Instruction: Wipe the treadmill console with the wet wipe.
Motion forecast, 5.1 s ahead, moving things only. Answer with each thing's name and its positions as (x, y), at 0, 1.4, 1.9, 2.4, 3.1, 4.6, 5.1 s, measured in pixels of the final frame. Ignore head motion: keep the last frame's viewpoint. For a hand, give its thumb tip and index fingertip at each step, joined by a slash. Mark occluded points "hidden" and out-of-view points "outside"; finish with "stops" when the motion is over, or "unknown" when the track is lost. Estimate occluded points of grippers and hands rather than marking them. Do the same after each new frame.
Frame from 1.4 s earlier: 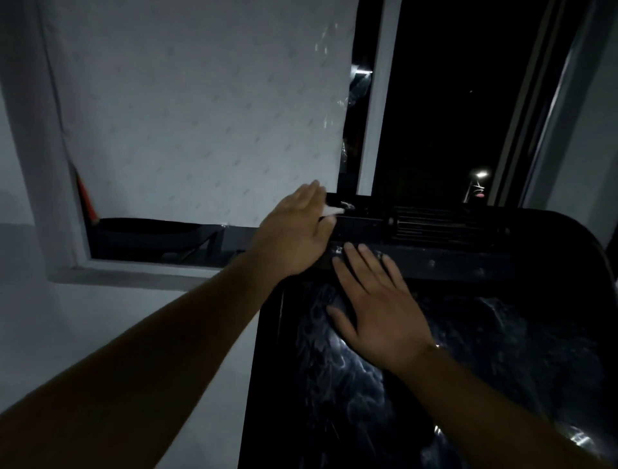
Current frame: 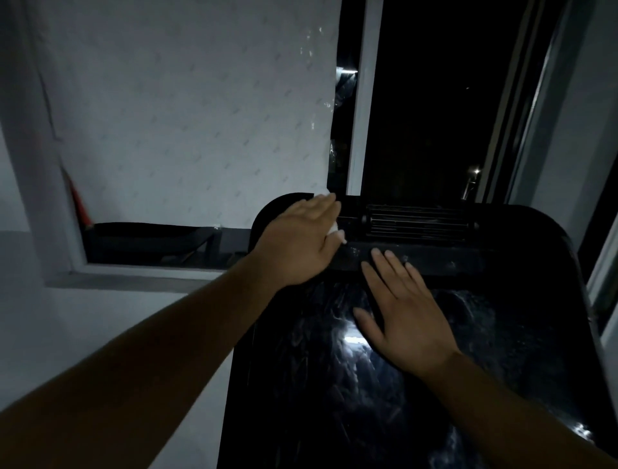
white wet wipe: (332, 224) (299, 205) (332, 201) (294, 210) (286, 208) (305, 251) (287, 242)
left hand: (340, 233)/(333, 204) (319, 240)/(296, 201) (359, 249)/(329, 207) (322, 233)/(287, 197) (313, 227)/(279, 198) (275, 301)/(279, 262) (266, 303)/(259, 262)
right hand: (356, 305)/(367, 262) (359, 307)/(367, 263) (359, 307)/(366, 264) (359, 307)/(367, 263) (359, 307)/(367, 264) (306, 300)/(311, 261) (281, 285)/(289, 256)

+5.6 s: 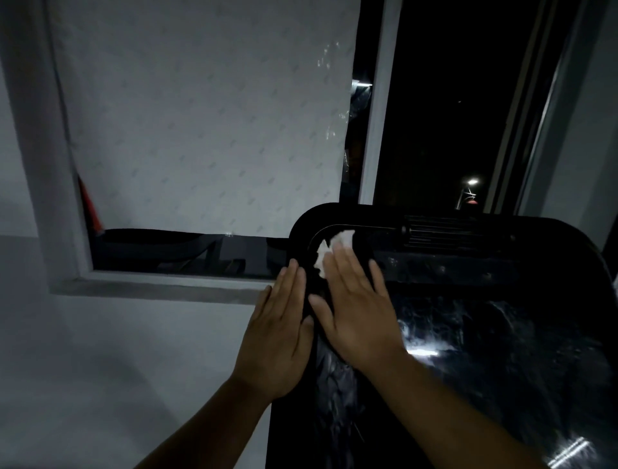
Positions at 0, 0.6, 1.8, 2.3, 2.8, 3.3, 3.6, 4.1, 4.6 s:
white wet wipe: (334, 249) (390, 268) (434, 271) (524, 269) (423, 259) (455, 257) (393, 254) (379, 205) (425, 201)
left hand: (308, 314)/(301, 271) (306, 316)/(299, 270) (356, 313)/(346, 274) (378, 307)/(359, 272) (375, 308)/(358, 273) (371, 307)/(360, 272) (370, 308)/(361, 273) (376, 260)/(361, 224) (398, 250)/(375, 220)
right hand: (313, 290)/(326, 254) (361, 305)/(377, 271) (418, 316)/(420, 284) (489, 292)/(498, 266) (394, 298)/(403, 267) (426, 291)/(437, 263) (389, 299)/(379, 270) (396, 249)/(378, 222) (408, 217)/(403, 210)

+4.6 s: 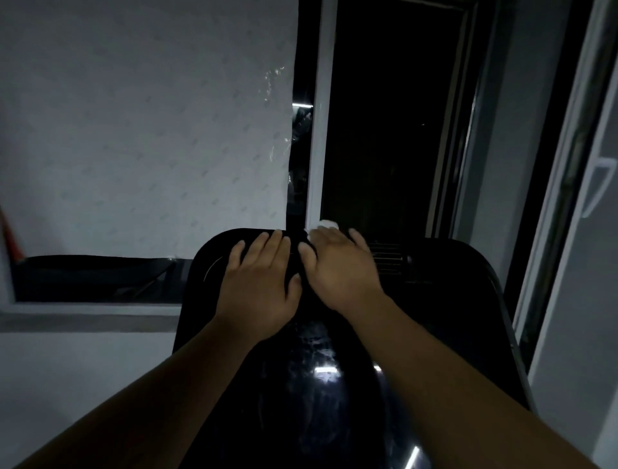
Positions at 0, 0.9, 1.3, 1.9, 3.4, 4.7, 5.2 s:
white wet wipe: (326, 226) (409, 242) (428, 261) (443, 291) (478, 388) (369, 394) (369, 424)
left hand: (296, 276)/(282, 246) (326, 291)/(303, 232) (322, 318)/(291, 263) (351, 340)/(314, 292) (359, 427)/(342, 364) (298, 423)/(292, 368) (291, 461)/(286, 399)
right hand: (306, 242)/(311, 234) (404, 255)/(407, 239) (410, 286)/(416, 271) (425, 326)/(436, 294) (426, 437)/(450, 385) outside/(353, 409) outside/(345, 438)

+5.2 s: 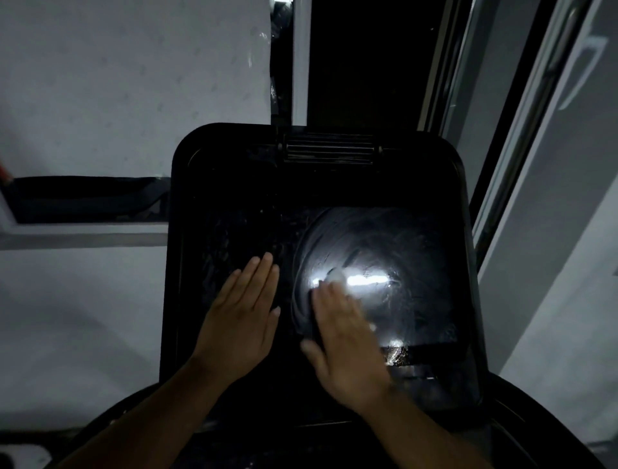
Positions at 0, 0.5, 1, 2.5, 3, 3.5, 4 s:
white wet wipe: (336, 279) (339, 313) (313, 249) (288, 225) (288, 342) (280, 343) (227, 306)
left hand: (274, 306)/(269, 266) (273, 307)/(267, 267) (250, 290)/(244, 245) (217, 285)/(216, 247) (212, 318)/(211, 278) (201, 362)/(202, 318) (173, 348)/(170, 305)
right hand: (303, 340)/(317, 291) (340, 375)/(323, 325) (328, 268)/(323, 236) (266, 267)/(277, 232) (286, 407)/(277, 352) (272, 411)/(272, 353) (232, 359)/(221, 315)

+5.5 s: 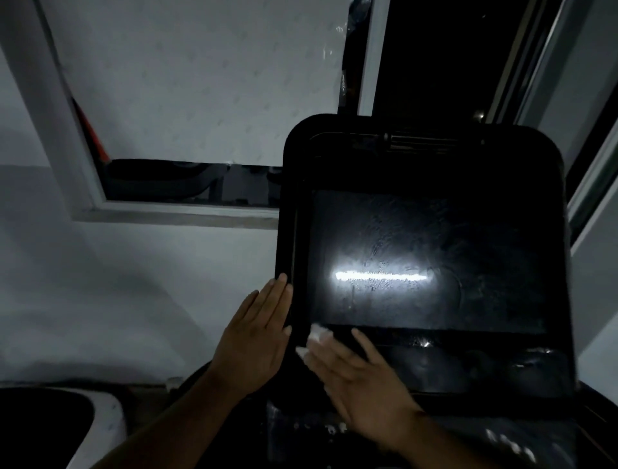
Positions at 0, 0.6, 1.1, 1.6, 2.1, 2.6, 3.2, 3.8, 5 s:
white wet wipe: (317, 337) (355, 367) (333, 431) (327, 431) (288, 421) (289, 439) outside outside outside
left hand: (286, 323)/(284, 288) (295, 426)/(290, 374) outside/(259, 434) outside/(264, 448) outside/(263, 453) outside/(260, 456) outside/(262, 460) outside outside
right hand: (330, 385)/(309, 347) (368, 423)/(347, 378) outside/(331, 453) outside/(327, 437) outside/(292, 440) outside/(292, 461) outside outside outside

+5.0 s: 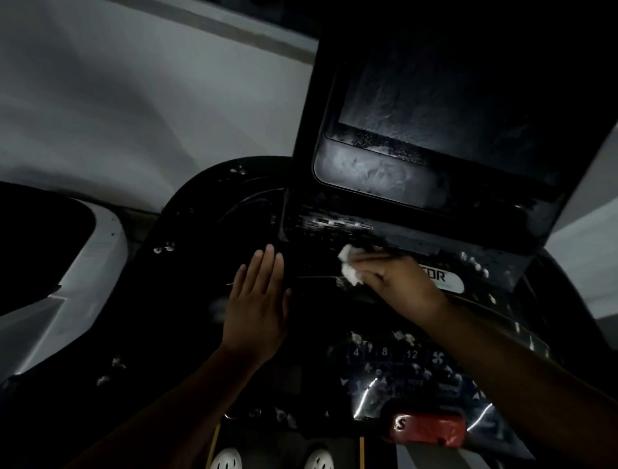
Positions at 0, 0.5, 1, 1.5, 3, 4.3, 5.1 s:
white wet wipe: (350, 264) (331, 271) (387, 246) (390, 250) (445, 262) (475, 255) (462, 240)
left hand: (286, 288)/(275, 257) (284, 287)/(273, 258) (330, 287)/(330, 260) (351, 275)/(345, 252) (381, 282)/(384, 259) (469, 284)/(459, 252) (463, 282)/(457, 252)
right hand: (354, 276)/(344, 267) (347, 293)/(330, 283) (387, 278)/(372, 245) (401, 274)/(382, 249) (425, 284)/(428, 257) (476, 284)/(464, 256) (459, 258)/(456, 251)

